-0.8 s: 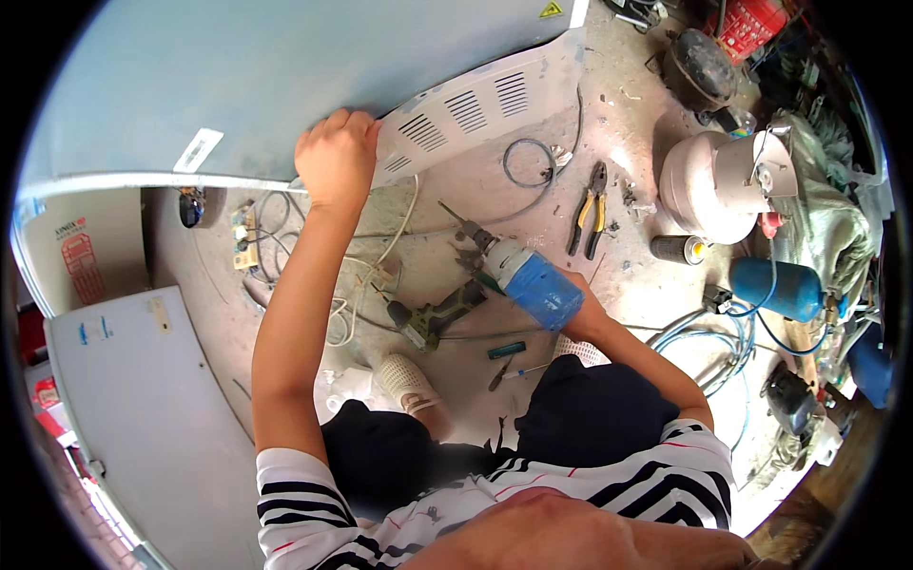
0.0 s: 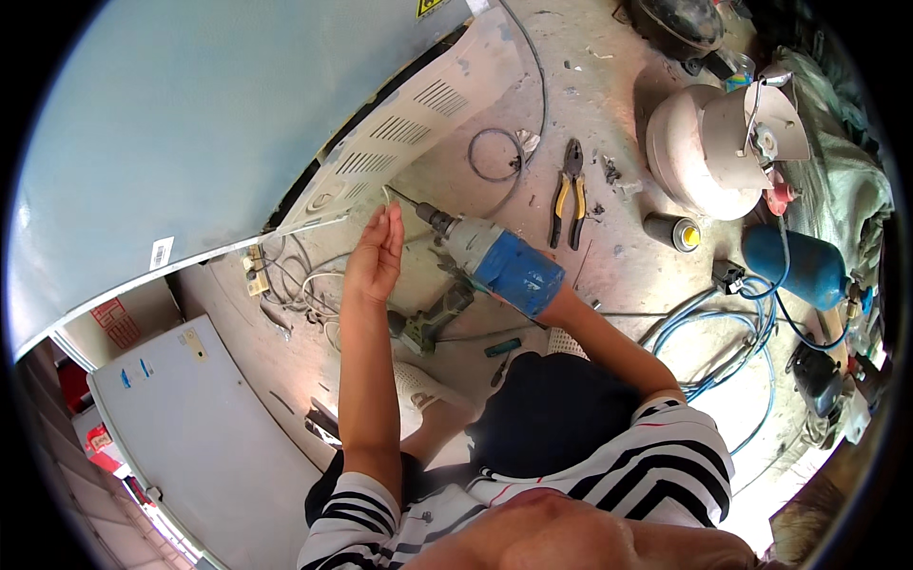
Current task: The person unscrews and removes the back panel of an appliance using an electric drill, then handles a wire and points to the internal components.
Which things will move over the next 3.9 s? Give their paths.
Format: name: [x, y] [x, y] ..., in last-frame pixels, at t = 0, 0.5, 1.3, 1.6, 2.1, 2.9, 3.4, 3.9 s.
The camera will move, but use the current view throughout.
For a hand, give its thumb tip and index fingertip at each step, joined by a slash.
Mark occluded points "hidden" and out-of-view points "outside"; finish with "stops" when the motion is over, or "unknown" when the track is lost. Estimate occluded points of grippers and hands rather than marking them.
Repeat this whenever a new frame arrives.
blue and grey cordless drill: [502, 262] [511, 266] [516, 265] [509, 254] [501, 234] [462, 245] [472, 241] [448, 249]
white vented back panel: [399, 131] [399, 131] [399, 131] [399, 131] [397, 133] [383, 137] [370, 143] [340, 201]
small silver screw: [387, 194] [375, 199] [372, 201] [372, 187] [354, 137] [349, 122] [357, 119] [346, 124]
left hand: [376, 216]/[381, 206] [377, 208]/[393, 198] [372, 211]/[391, 206] [352, 192]/[372, 190] [313, 188]/[310, 183] [301, 189]/[304, 179] [301, 191]/[301, 180] [484, 320]/[433, 248]
right hand: [499, 291]/[493, 266] [493, 298]/[490, 277] [498, 297]/[494, 277] [485, 285]/[483, 265] [465, 259]/[470, 241] [442, 255]/[444, 225] [450, 271]/[444, 253] [438, 268]/[444, 239]

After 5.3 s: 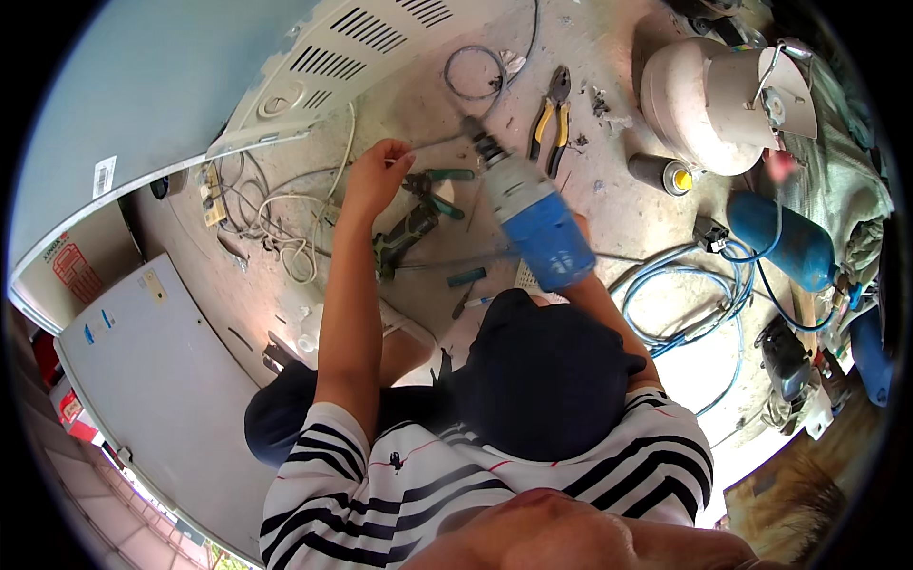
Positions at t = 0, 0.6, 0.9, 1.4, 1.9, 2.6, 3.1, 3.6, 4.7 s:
blue and grey cordless drill: [534, 221] [632, 230] [621, 234] [585, 226] [537, 227] [540, 225] [551, 222] [567, 207] [546, 161]
white vented back panel: [349, 46] [349, 46] [349, 46] [349, 46] [349, 46] [349, 46] [349, 46] [349, 46] [415, 2]
small screw: hidden hidden hidden hidden [422, 129] [423, 129] [439, 98] [545, 75] hidden
left hand: [409, 157]/[406, 153] [500, 199]/[496, 191] [534, 203]/[528, 195] [498, 159]/[497, 154] [418, 128]/[431, 119] [411, 127]/[428, 121] [426, 93]/[442, 90] [477, 90]/[486, 96] outside
right hand: [516, 236]/[523, 203] [595, 227]/[604, 226] [587, 235]/[595, 222] [564, 234]/[570, 212] [520, 249]/[525, 223] [515, 248]/[521, 223] [508, 235]/[510, 213] [547, 238]/[561, 201] [492, 19]/outside

